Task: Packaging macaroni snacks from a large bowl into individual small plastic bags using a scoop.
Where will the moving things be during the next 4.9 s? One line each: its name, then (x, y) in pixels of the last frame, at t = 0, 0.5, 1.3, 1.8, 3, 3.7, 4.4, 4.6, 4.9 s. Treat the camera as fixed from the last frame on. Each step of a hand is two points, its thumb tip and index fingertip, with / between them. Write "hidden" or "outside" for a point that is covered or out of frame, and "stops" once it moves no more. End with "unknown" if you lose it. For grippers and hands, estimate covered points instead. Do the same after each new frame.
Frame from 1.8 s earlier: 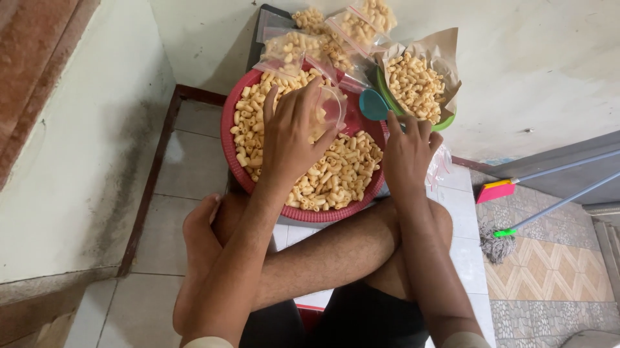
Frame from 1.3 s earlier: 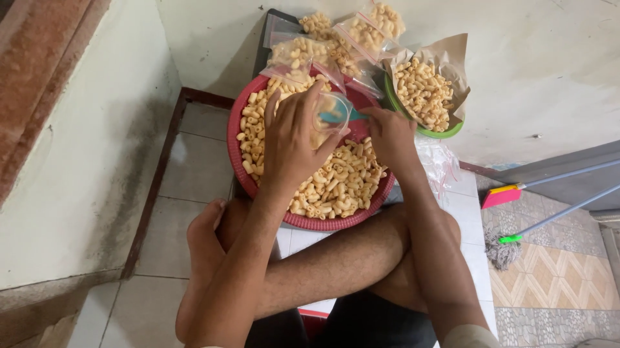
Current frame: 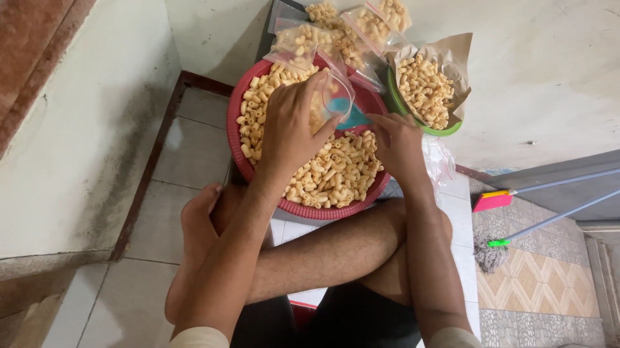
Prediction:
teal plastic scoop: (350, 115) (382, 83) (345, 119) (379, 84) (338, 124) (387, 70) (320, 131) (307, 128) (347, 118)
small clear zip bag of macaroni: (329, 101) (330, 102) (326, 100) (327, 101) (323, 97) (327, 101) (292, 76) (282, 64) (276, 74)
left hand: (337, 119)/(322, 73) (338, 121)/(325, 75) (334, 119)/(321, 74) (333, 121)/(320, 75) (333, 109)/(316, 75) (333, 119)/(322, 74) (308, 82)/(290, 48) (300, 73)/(278, 41) (294, 83)/(273, 51)
right hand: (377, 126)/(370, 119) (416, 113)/(405, 98) (375, 128)/(364, 121) (410, 115)/(401, 96) (367, 132)/(356, 122) (419, 113)/(414, 88) (356, 140)/(345, 126) (347, 140)/(331, 123) (375, 130)/(369, 117)

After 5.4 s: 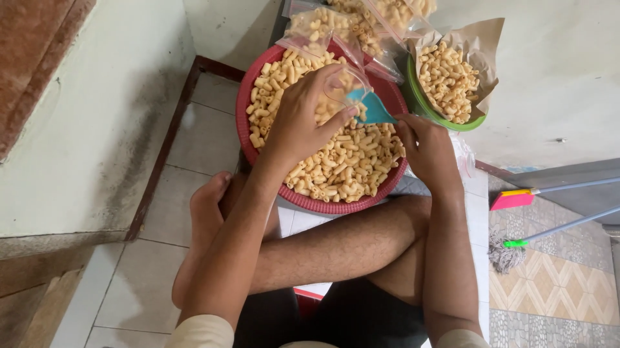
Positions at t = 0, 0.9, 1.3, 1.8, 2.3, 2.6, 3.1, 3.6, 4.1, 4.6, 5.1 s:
teal plastic scoop: (371, 108) (397, 99) (353, 111) (379, 96) (378, 84) (388, 63) (392, 90) (352, 105) (389, 61) (392, 90) (352, 120)
small clear zip bag of macaroni: (339, 93) (335, 94) (334, 91) (332, 91) (329, 91) (331, 92) (332, 92) (331, 90) (331, 92) (332, 95) (330, 101)
left hand: (353, 109)/(343, 69) (344, 108)/(334, 68) (343, 106)/(333, 66) (343, 107)/(330, 66) (341, 106)/(329, 66) (340, 109)/(327, 66) (341, 108)/(329, 67) (341, 105)/(328, 64) (341, 110)/(327, 65) (340, 118)/(331, 71) (342, 124)/(334, 78)
right hand: (402, 127)/(398, 118) (422, 121)/(419, 110) (386, 128)/(381, 117) (397, 124)/(395, 109) (409, 113)/(403, 101) (413, 114)/(414, 91) (411, 118)/(412, 100) (380, 123)/(375, 111) (416, 115)/(412, 91) (417, 120)/(414, 106) (379, 137)/(370, 126)

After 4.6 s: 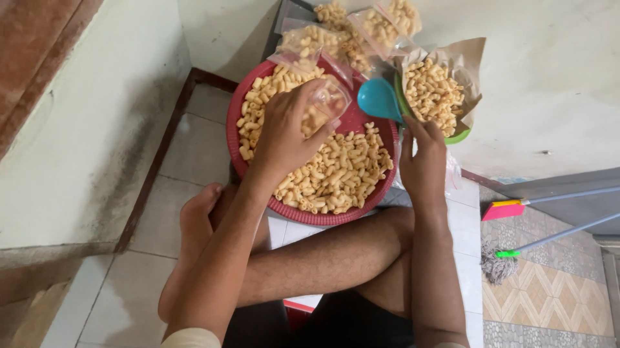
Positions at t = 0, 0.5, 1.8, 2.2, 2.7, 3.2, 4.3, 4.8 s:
teal plastic scoop: (382, 102) (344, 130) (394, 111) (357, 137) (379, 91) (381, 81) (379, 75) (352, 117)
left hand: (331, 128)/(322, 83) (333, 134)/(325, 90) (329, 132)/(324, 88) (332, 124)/(317, 83) (332, 120)/(318, 75) (331, 116)/(319, 73) (328, 118)/(319, 77) (325, 115)/(318, 74)
right hand: (406, 131)/(403, 117) (370, 146)/(361, 136) (416, 136)/(412, 123) (389, 150)/(380, 141) (410, 127)/(403, 110) (410, 126)/(406, 105) (407, 125)/(404, 101) (384, 136)/(377, 123)

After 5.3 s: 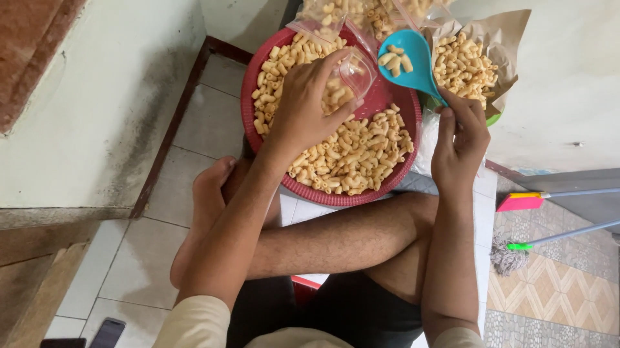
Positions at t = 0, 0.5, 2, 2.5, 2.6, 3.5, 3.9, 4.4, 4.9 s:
teal plastic scoop: (411, 65) (413, 75) (364, 117) (422, 56) (416, 54) (392, 89) (419, 50) (357, 121) (413, 56)
right hand: (444, 109)/(436, 92) (441, 114)/(437, 94) (401, 132)/(390, 120) (451, 110)/(446, 87) (445, 113)/(443, 85) (435, 116)/(424, 103) (451, 116)/(450, 84) (395, 137)/(381, 121) (445, 113)/(442, 88)

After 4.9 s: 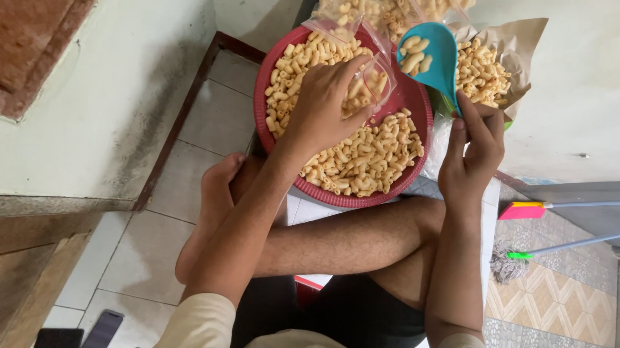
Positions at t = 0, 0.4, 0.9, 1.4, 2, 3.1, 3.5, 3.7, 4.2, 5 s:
teal plastic scoop: (433, 60) (426, 85) (404, 108) stops
small clear zip bag of macaroni: (366, 86) (365, 85) (373, 107) (388, 105) (390, 117) (392, 130) (394, 129) (393, 131) (398, 130) (383, 145)
left hand: (370, 106)/(368, 57) (372, 99)/(370, 55) (367, 94)/(382, 56) (391, 126)/(379, 93) (388, 135)/(378, 106) (391, 127)/(388, 117) (389, 129)/(389, 119) (392, 123)/(387, 118) (393, 122)/(388, 113) (374, 103)/(368, 105)
right hand: (460, 118)/(458, 94) (456, 123)/(451, 102) (376, 147)/(406, 91) (375, 144)/(387, 125) (397, 130)/(389, 130) (406, 129)/(400, 124) (399, 133)/(402, 116) (388, 141)/(402, 117) (408, 127)/(404, 124) (420, 123)/(393, 131)

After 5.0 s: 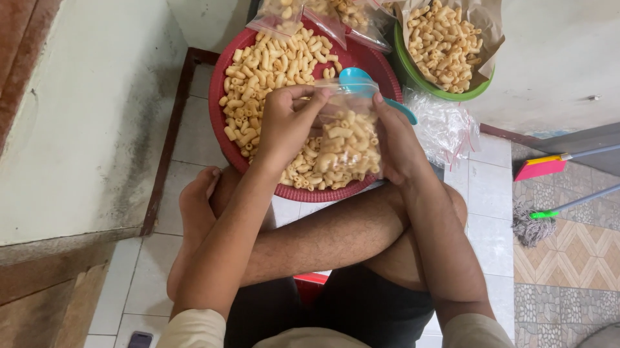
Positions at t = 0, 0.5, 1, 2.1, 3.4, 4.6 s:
small clear zip bag of macaroni: (348, 130) (353, 105) (349, 107) (346, 113) (354, 119) (379, 127)
left hand: (325, 90)/(324, 93) (350, 117)/(332, 100) (345, 115)/(333, 102) (343, 107)/(335, 98) (339, 101)/(318, 95) (365, 111)/(367, 104)
right hand: (377, 100)/(356, 114) (362, 109)/(360, 101) (358, 115)/(354, 111) (360, 119)/(359, 113) (365, 102)/(365, 113) (397, 107)/(405, 107)

